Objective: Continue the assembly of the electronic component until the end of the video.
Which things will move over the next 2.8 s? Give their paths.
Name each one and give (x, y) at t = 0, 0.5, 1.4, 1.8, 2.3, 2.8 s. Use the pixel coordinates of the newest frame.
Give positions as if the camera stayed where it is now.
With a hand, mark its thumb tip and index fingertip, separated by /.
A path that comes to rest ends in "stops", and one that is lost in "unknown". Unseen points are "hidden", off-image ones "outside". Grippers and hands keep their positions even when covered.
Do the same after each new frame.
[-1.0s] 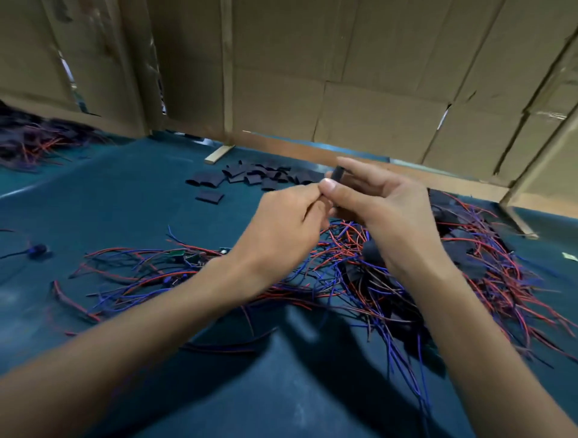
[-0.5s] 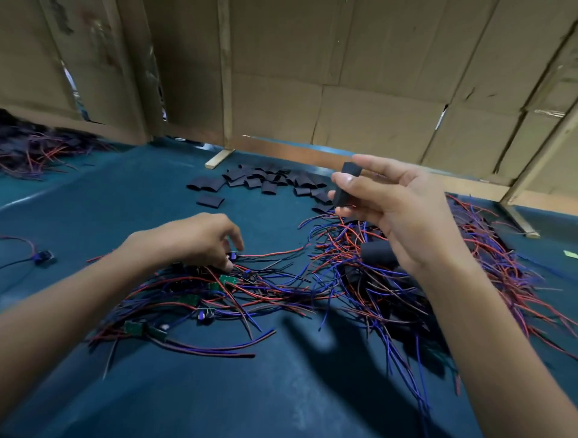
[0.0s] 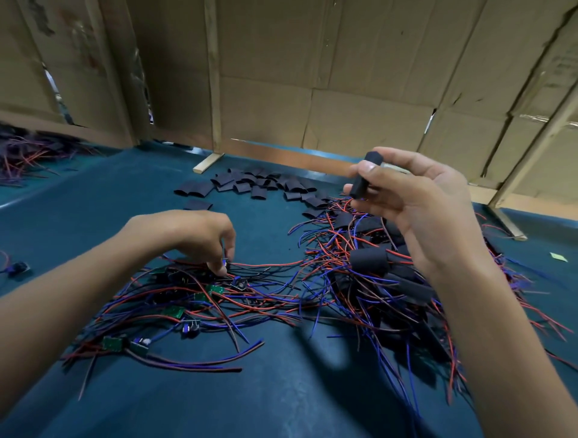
black heat-shrink sleeve: (365, 175) (398, 172) (375, 178) (370, 181) (322, 199) (315, 209)
small circuit board with red, black and blue wires: (226, 266) (278, 206) (294, 238) (300, 241) (289, 250) (290, 238)
left hand: (224, 273)/(227, 261) (279, 202)/(294, 215) (301, 231)/(326, 240) (307, 233)/(331, 254) (300, 267)/(318, 238) (301, 251)/(292, 198)
right hand: (365, 169)/(370, 157) (399, 164)/(404, 158) (378, 172)/(371, 173) (372, 174)/(360, 172) (322, 193)/(335, 176) (312, 204)/(330, 181)

